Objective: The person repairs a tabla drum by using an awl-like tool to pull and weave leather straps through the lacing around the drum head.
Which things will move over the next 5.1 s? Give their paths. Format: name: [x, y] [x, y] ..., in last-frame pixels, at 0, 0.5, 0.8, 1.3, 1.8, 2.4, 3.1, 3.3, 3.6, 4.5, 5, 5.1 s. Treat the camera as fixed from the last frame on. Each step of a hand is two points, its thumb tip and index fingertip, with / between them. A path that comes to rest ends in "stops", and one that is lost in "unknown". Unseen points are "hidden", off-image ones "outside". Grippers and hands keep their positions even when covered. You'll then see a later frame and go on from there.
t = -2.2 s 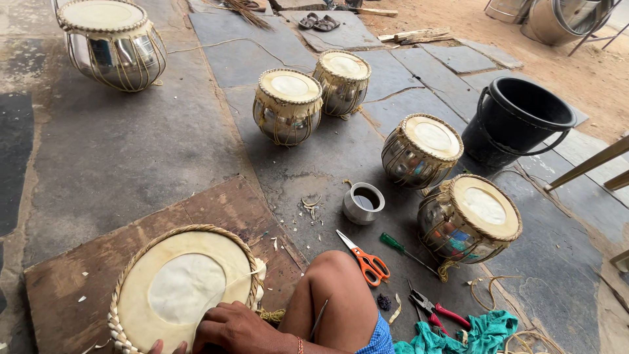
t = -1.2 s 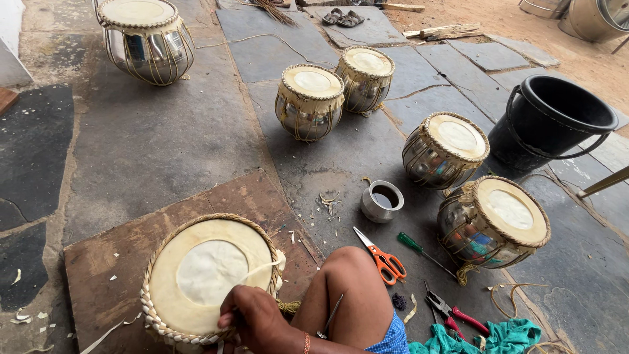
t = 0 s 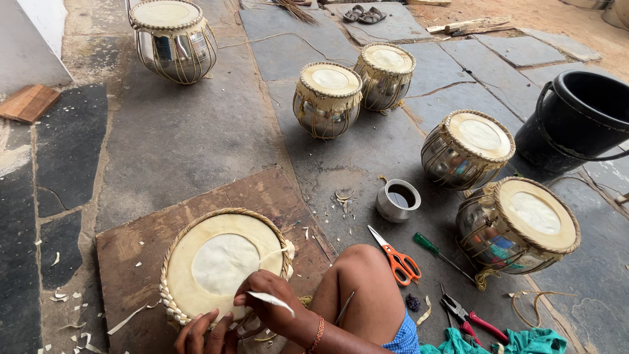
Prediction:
tabla drum with partly woven rim: [226, 267] [226, 266] [222, 270] [211, 277] [200, 278] [192, 283] [200, 286] [195, 285] [185, 278] [194, 283] [203, 277] [202, 277]
awl with dark wooden handle: [340, 316] [340, 316] [340, 316] [340, 316] [340, 316] [332, 321] [264, 283] [270, 273] [243, 281] [259, 299] [274, 299] [272, 299]
pale leather strap: [268, 299] [254, 285] [246, 288] [217, 302] [249, 261] [214, 295] stops
left hand: [233, 331]/[228, 317] [235, 330]/[227, 315] [241, 329]/[229, 320] [244, 333]/[231, 330] [241, 332]/[236, 318] [236, 337]/[232, 316] [247, 336]/[234, 315] [247, 338]/[227, 326] [243, 331]/[227, 323] [251, 332]/[232, 327] [263, 331]/[245, 322] [262, 329]/[244, 323]
right hand: [235, 305]/[241, 299] [234, 309]/[240, 300] [238, 324]/[241, 308] [239, 321]/[244, 311] [229, 269]/[238, 270] outside [276, 285]/[266, 240] [277, 241]/[281, 220] [248, 258]/[255, 239] [288, 302]/[257, 297] [305, 299]/[279, 298] [300, 301]/[274, 300]

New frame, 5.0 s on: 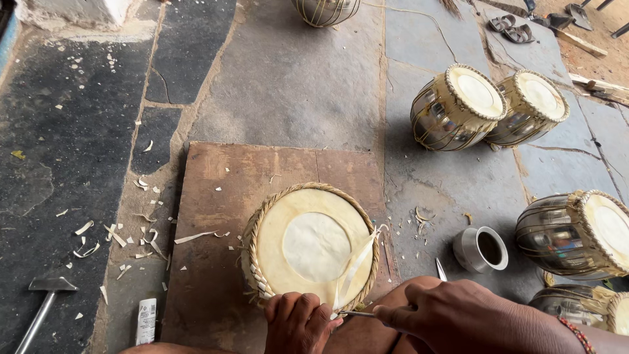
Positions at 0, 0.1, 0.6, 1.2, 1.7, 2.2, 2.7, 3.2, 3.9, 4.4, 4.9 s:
tabla drum with partly woven rim: [312, 248] [312, 248] [312, 244] [309, 243] [306, 242] [303, 245] [315, 259] [321, 262] [302, 261] [297, 256] [302, 259]
awl with dark wooden handle: [385, 317] [388, 318] [399, 331] [397, 346] [378, 346] outside outside outside outside outside outside
pale leather strap: [358, 262] [358, 262] [358, 262] [358, 262] [358, 262] [358, 262] [353, 324] [375, 334] [319, 311] [313, 305] [337, 311]
left hand: [338, 326]/[329, 311] [339, 325]/[328, 312] [343, 322]/[334, 316] [342, 322]/[329, 318] [334, 317]/[324, 312] [326, 275]/[319, 267] [331, 302]/[336, 296] [358, 348]/[358, 338] [305, 309]/[290, 318] [303, 307]/[294, 319] [316, 317]/[305, 315]
right hand: [421, 338]/[385, 315] [422, 340]/[383, 316] outside/[388, 325] outside/[383, 327] outside/[371, 337] outside/[335, 340] [362, 320]/[346, 324] outside/[356, 324] outside/[338, 338] outside/[328, 346] outside

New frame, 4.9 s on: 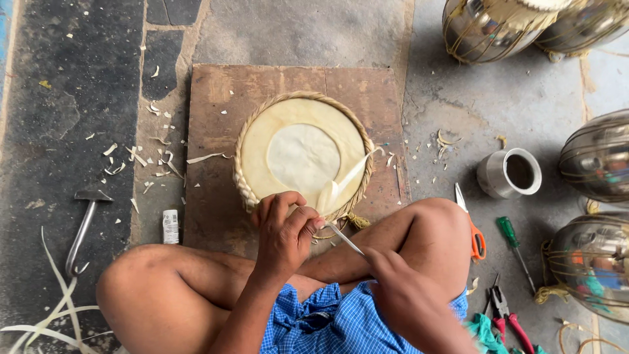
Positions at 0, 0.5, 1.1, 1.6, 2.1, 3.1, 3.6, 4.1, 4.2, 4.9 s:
tabla drum with partly woven rim: [304, 158] [306, 150] [315, 144] [308, 148] [298, 153] [296, 150] [297, 138] [291, 151] [294, 154] [298, 154]
awl with dark wooden handle: [364, 256] [360, 263] [355, 273] [355, 273] [355, 273] [372, 172] [343, 171] [344, 177] [357, 181] [384, 198]
pale leather strap: [327, 195] [325, 190] [366, 235] [313, 254] [343, 261] stops
left hand: [320, 213]/[311, 211] [313, 213]/[309, 208] [316, 220]/[315, 207] [315, 231]/[314, 214] [315, 225]/[310, 213] [322, 225]/[315, 209] [322, 219]/[317, 206] [320, 215]/[309, 205] [321, 221]/[311, 210] [323, 223]/[324, 214]
right hand: [361, 300]/[359, 256] [333, 259]/[329, 245] [422, 238]/[398, 257] [338, 236]/[337, 246] [365, 263]/[358, 254] [434, 145]/[451, 114] [388, 164]/[417, 145] [344, 183]/[337, 155] [350, 194]/[334, 169] [408, 205]/[383, 199]

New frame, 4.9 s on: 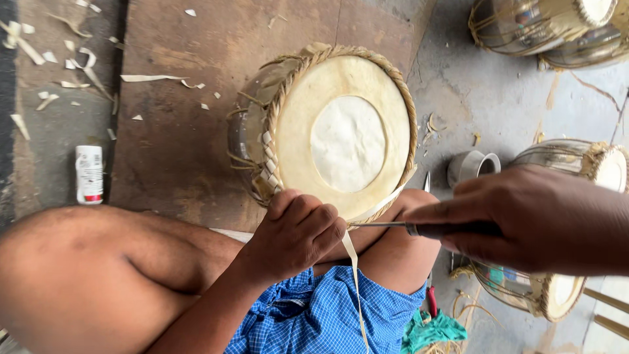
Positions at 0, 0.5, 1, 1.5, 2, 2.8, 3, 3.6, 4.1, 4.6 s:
tabla drum with partly woven rim: [329, 138] [346, 126] [346, 116] [348, 125] [396, 172] [408, 220] [411, 218] [401, 212] [457, 249] [457, 249]
awl with dark wooden handle: [425, 229] [441, 222] [436, 234] [380, 273] [380, 302] outside [379, 331] [387, 342] stops
pale leather strap: [385, 204] [385, 204] [385, 204] [385, 204] [385, 204] [385, 204] [385, 204] [371, 250] [425, 265] [413, 293]
left hand: [335, 232]/[341, 223] [333, 230]/[340, 221] [334, 228]/[338, 220] [339, 224]/[341, 218] [339, 222]/[337, 217] [356, 205]/[338, 185] [358, 201]/[344, 186] [340, 199]/[352, 200] [380, 245]/[372, 236] [381, 277]/[367, 276]
right hand: [453, 249]/[414, 223] [472, 241]/[423, 217] [468, 259]/[421, 230] [380, 312]/[381, 269] [346, 306]/[348, 251] [360, 316]/[363, 264] [326, 295]/[339, 247] [364, 216]/[345, 221] [407, 276]/[397, 250] [387, 293]/[394, 271]

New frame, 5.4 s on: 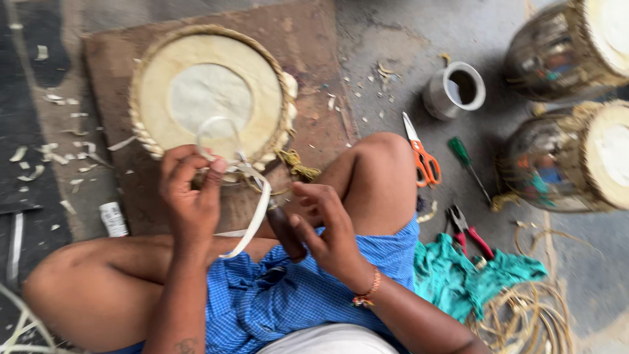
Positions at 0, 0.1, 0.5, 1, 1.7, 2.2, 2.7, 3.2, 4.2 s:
awl with dark wooden handle: [281, 224] [280, 221] [285, 217] [280, 218] [283, 217] [284, 214] [289, 229] [287, 228] [285, 275]
pale leather strap: [214, 133] [217, 130] [229, 128] [229, 126] [235, 130] [237, 129] [244, 134] [244, 135] [258, 148]
left hand: [224, 160]/[214, 164] [227, 161]/[218, 166] [235, 157]/[225, 164] [237, 154]/[228, 164] [243, 156]/[234, 165] [246, 156]/[238, 164] [253, 160]/[243, 166] [253, 160]/[242, 162] [250, 172]/[245, 166]
right hand: [289, 225]/[293, 189] [280, 236]/[287, 187] [285, 242]/[267, 212] [283, 242]/[265, 212] [280, 240]/[265, 212] [279, 240]/[266, 210] [280, 220]/[268, 192] [264, 161]/[261, 151] [310, 260]/[294, 252]

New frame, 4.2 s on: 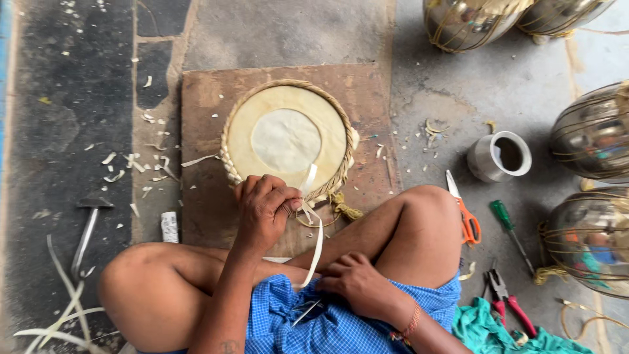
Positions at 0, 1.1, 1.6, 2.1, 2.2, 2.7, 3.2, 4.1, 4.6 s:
tabla drum with partly woven rim: [287, 143] [288, 133] [282, 136] [297, 166] [299, 178] [283, 166] [281, 168] [289, 169] [296, 170]
awl with dark wooden handle: [314, 303] [323, 266] [319, 279] [351, 238] [359, 228] [321, 180] [307, 176] [304, 194] [311, 242]
pale leather strap: [317, 249] [317, 249] [317, 249] [317, 249] [317, 249] [317, 249] [317, 249] [317, 249] [326, 203]
pale leather strap: [309, 181] [318, 191] [258, 106] stops
left hand: [301, 200]/[297, 194] [299, 206]/[295, 193] [282, 195]/[282, 188] [277, 135]/[267, 133] [282, 140]/[269, 135] [292, 147]/[271, 133] [296, 146]/[273, 140] [307, 151]/[292, 147] [316, 181]/[320, 177]
right hand: [340, 292]/[325, 282] [384, 215]/[371, 221] [344, 265]/[342, 254] [370, 251]/[367, 232] [363, 243]/[361, 221] [333, 204]/[333, 171] [325, 195]/[325, 167] [309, 220]/[317, 176] [348, 184]/[329, 198]

